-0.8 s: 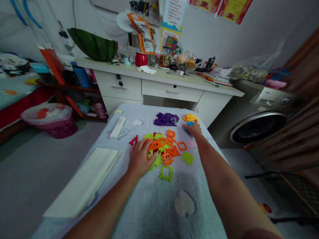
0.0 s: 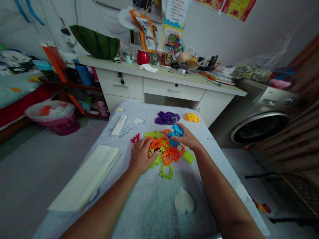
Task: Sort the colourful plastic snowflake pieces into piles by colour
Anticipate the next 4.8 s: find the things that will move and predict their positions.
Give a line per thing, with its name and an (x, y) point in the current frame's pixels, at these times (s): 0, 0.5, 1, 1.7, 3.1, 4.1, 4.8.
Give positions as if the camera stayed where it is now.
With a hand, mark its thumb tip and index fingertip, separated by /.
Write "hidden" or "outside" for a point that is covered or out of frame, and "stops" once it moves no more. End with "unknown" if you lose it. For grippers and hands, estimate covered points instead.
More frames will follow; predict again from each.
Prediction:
bunch of blue snowflake pieces: (176, 133) (158, 142) (166, 140) hidden hidden hidden hidden
bunch of purple snowflake pieces: (167, 118) (167, 118) (167, 118) (167, 118) (161, 131) (165, 143) (165, 148)
left hand: (156, 151)/(154, 141) (149, 146)/(149, 137) (148, 146)/(148, 139) (147, 144)/(144, 134) (150, 142)/(147, 136) (148, 141)/(144, 133) (152, 144)/(148, 135)
right hand: (171, 138)/(173, 125) (156, 145)/(157, 130) (172, 147)/(167, 139) (168, 143)/(171, 141) (160, 117)/(161, 115) (165, 134)/(162, 133) (163, 138)/(160, 128)

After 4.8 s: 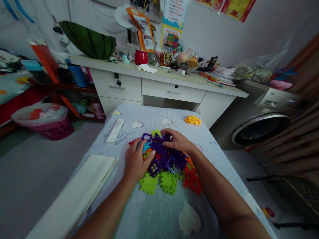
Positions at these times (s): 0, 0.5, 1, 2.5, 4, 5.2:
bunch of yellow snowflake pieces: (193, 120) (191, 119) (190, 118) (175, 139) (165, 145) hidden
left hand: (152, 151)/(147, 141) (150, 150)/(147, 141) (151, 151)/(146, 142) (152, 150)/(147, 142) (153, 159)/(152, 148) (166, 138)/(163, 132)
right hand: (163, 145)/(161, 133) (186, 118)/(197, 112) (186, 122)/(190, 117) (175, 133)/(174, 133) (164, 145)/(168, 129) (191, 143)/(193, 142)

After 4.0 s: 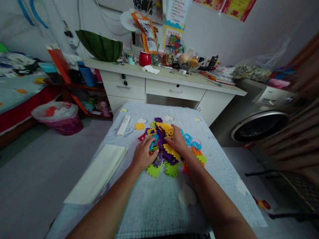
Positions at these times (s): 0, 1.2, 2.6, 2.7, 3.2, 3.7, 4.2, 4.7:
left hand: (157, 149)/(156, 139) (168, 132)/(166, 127) (155, 143)/(153, 133) (158, 137)/(155, 129) (168, 140)/(168, 134) (162, 167)/(163, 152) (148, 177)/(144, 146) (164, 158)/(161, 136)
right hand: (166, 138)/(170, 124) (191, 137)/(192, 136) (176, 148)/(170, 147) (182, 146)/(176, 144) (188, 171)/(191, 148) (179, 147)/(178, 137) (193, 153)/(198, 145) (172, 149)/(177, 138)

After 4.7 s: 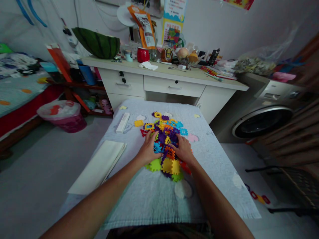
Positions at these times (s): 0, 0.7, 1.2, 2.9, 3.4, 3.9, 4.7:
left hand: (161, 154)/(158, 133) (151, 139)/(145, 122) (159, 139)/(153, 121) (153, 139)/(146, 130) (163, 129)/(162, 124) (158, 122)/(158, 115) (158, 132)/(154, 120)
right hand: (169, 145)/(175, 134) (174, 121)/(176, 119) unknown

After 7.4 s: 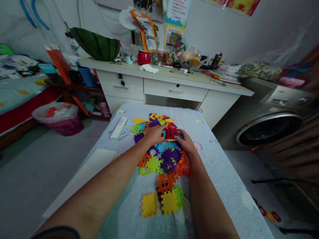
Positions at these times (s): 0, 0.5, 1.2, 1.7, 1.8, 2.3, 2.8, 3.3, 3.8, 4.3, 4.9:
pile of mixed-colour plastic snowflake pieces: (165, 154) (164, 152) (163, 153) (163, 153) (162, 153) (162, 153) (161, 154) (160, 155) (158, 156) (161, 160) (159, 163)
left hand: (164, 139)/(167, 128) (155, 117)/(156, 113) (152, 140)/(153, 132) (150, 152)/(143, 136) (150, 150)/(144, 134) (147, 144)/(143, 134) (147, 143)/(143, 134) (147, 143)/(144, 134) (147, 144)/(146, 138) (142, 141)/(142, 134) (142, 142)/(143, 138)
right hand: (175, 137)/(176, 131) (175, 137)/(176, 132) (177, 134)/(177, 131) (164, 129)/(164, 126) (163, 131)/(162, 129) (162, 116)/(165, 113) (159, 130)/(158, 125) (154, 117)/(156, 115) (151, 124)/(152, 123) (165, 136)/(163, 137) (160, 157)/(158, 151)

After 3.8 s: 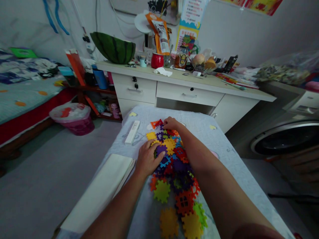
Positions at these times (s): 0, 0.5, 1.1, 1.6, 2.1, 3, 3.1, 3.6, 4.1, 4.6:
pile of mixed-colour plastic snowflake pieces: (173, 165) (179, 170) (177, 174) (181, 175) (178, 176) (177, 170) (179, 170) (175, 167) (177, 162) (176, 160)
left hand: (163, 152)/(160, 145) (157, 148)/(157, 140) (158, 150)/(159, 144) (167, 162)/(163, 146) (168, 212)/(165, 169) (157, 179)/(164, 163) (159, 184)/(169, 165) outside/(208, 228) (180, 190)/(183, 186) (157, 147)/(151, 139)
right hand: (164, 129)/(164, 127) (182, 145)/(181, 145) (178, 167)/(175, 160) (212, 186)/(203, 179) (182, 171)/(183, 164) (190, 156)/(186, 151) (196, 157)/(192, 153) (185, 161)/(182, 149) (201, 157)/(196, 151) (206, 160)/(210, 154)

